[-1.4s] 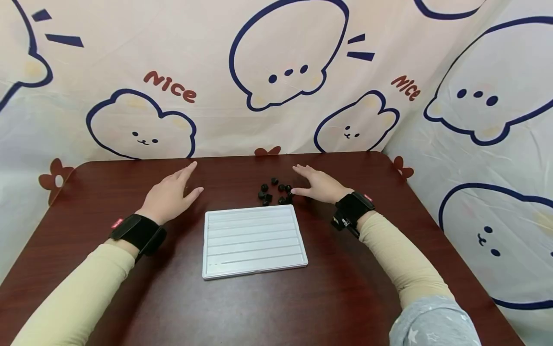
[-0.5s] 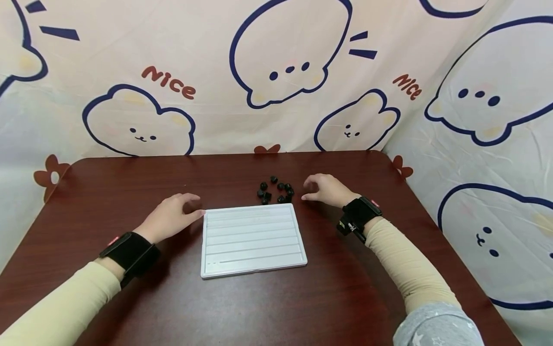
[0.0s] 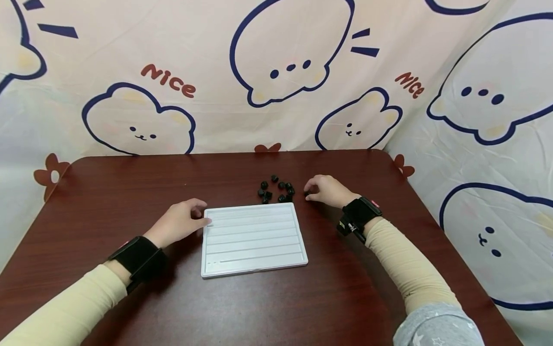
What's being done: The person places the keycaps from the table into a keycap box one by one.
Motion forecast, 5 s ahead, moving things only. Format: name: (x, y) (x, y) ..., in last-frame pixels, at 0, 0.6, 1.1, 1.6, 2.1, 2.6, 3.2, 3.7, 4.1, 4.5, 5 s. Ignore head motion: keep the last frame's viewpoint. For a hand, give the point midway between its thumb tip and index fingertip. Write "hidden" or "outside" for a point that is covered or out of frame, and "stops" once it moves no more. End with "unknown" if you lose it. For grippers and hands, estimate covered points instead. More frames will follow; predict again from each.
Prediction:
black keycap: (312, 190) (312, 190) (310, 190) (307, 191) (299, 192) (284, 198) (261, 204) (243, 212) (235, 217) (227, 220) (213, 220)
right hand: (315, 195) (314, 193) (314, 195) (314, 191) (306, 193) (293, 200) (269, 207) (250, 215) (243, 220) (234, 222) (222, 222)

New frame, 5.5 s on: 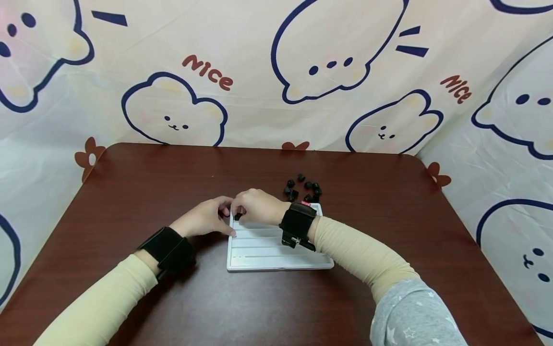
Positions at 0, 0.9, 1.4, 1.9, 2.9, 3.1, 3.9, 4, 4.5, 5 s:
right hand: (246, 219) (245, 220) (246, 218) (247, 217) (322, 184) (320, 191) (317, 196) stops

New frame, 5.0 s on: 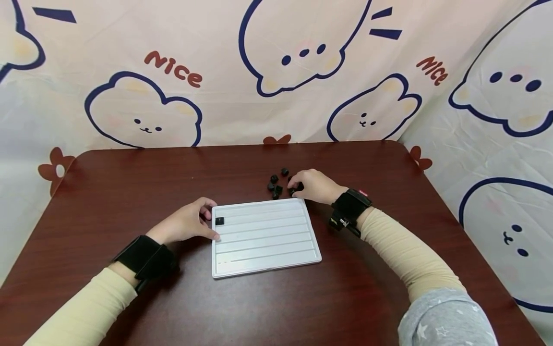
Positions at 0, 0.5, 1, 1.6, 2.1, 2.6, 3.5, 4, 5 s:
black keycap: (292, 192) (291, 192) (288, 194) (281, 201) (274, 205) (267, 207) (258, 210) (250, 215) (236, 218)
right hand: (300, 193) (298, 193) (296, 196) (288, 203) (282, 208) (274, 210) (266, 214) (258, 218) (243, 221)

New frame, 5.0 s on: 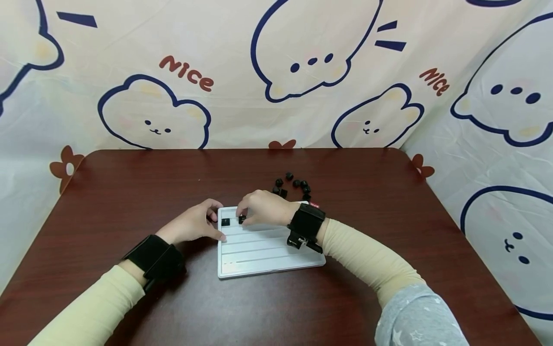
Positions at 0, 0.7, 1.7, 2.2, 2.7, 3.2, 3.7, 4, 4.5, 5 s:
right hand: (249, 223) (243, 223) (242, 223) (243, 222) (242, 222) (242, 222) (241, 221) (246, 216) (283, 198) (310, 188)

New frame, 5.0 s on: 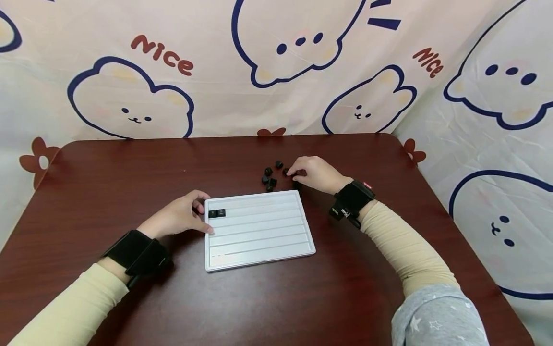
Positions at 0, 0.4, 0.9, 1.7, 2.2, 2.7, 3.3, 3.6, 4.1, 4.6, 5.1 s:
right hand: (300, 178) (305, 179) (306, 179) (307, 182) (309, 181) (306, 183) (308, 184) (307, 186) stops

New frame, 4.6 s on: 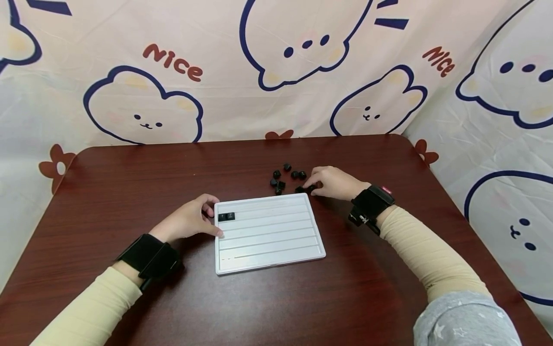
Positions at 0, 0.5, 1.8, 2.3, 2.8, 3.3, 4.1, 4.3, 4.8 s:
black keycap: (311, 188) (313, 187) (298, 191) (287, 196) (277, 200) (259, 206) (247, 212) (243, 214) (239, 214)
right hand: (317, 192) (320, 189) (307, 194) (294, 201) (284, 204) (268, 210) (254, 215) (251, 217) (246, 216)

